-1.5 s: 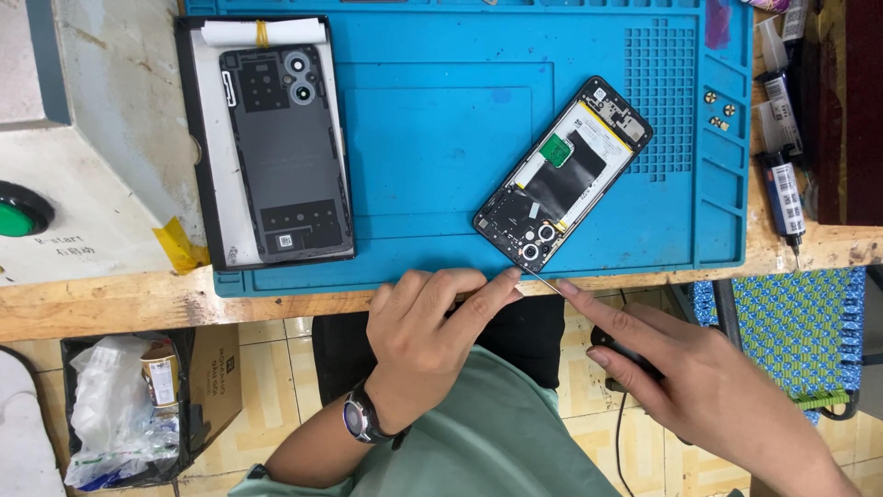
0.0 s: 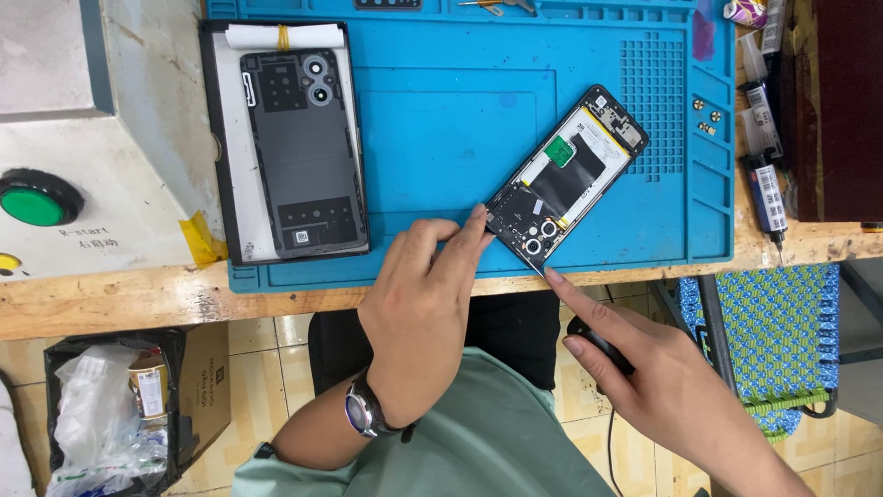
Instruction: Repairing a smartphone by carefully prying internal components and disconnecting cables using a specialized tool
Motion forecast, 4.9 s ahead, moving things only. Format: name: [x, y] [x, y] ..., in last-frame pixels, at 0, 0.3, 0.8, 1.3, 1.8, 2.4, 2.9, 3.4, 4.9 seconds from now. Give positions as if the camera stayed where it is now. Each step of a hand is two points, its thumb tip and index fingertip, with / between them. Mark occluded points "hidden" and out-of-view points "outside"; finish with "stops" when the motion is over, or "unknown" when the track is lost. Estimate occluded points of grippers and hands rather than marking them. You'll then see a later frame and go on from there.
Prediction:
corded black-handled tool with thin metal tip: [593, 338] [593, 340] [588, 337] [582, 330] [582, 329] [581, 327] [627, 335] [648, 318] [636, 361]
left hand: [490, 237]/[482, 209] [490, 238]/[481, 209] [488, 237]/[480, 209] [490, 237]/[481, 209] [488, 235]/[479, 208] [487, 235]/[480, 208] [485, 236]/[482, 211] [515, 289]/[494, 280] [531, 367]/[526, 349]
right hand: [570, 348]/[550, 274] [568, 348]/[549, 273] [565, 345]/[545, 269] [560, 337]/[541, 263] [562, 337]/[541, 264] [561, 337]/[540, 265] [616, 350]/[591, 278] [639, 337]/[592, 271] [622, 376]/[574, 312]

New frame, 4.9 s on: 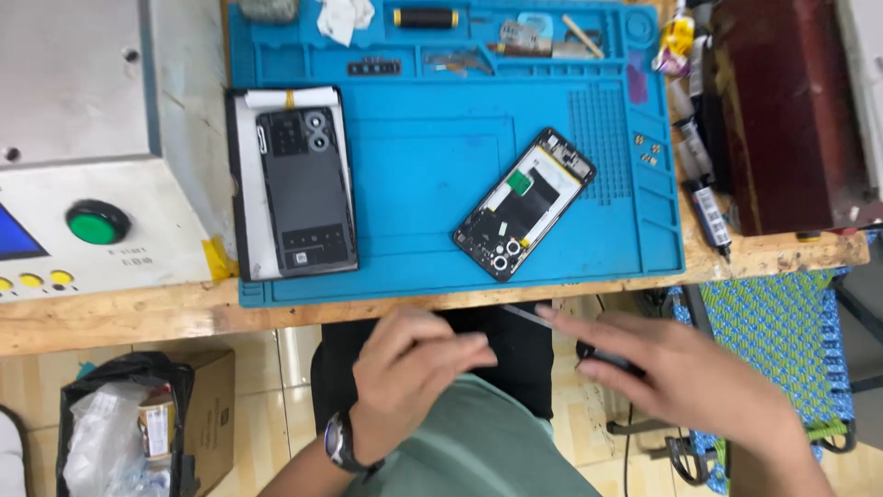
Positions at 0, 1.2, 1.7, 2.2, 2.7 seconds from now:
corded black-handled tool with thin metal tip: [593, 355] outside outside [519, 494] [508, 478]
left hand: [494, 356]/[484, 336] outside outside outside outside/[462, 493]
right hand: [582, 370]/[538, 314] outside/[468, 489] outside outside/[473, 483] [507, 489]/[466, 471]

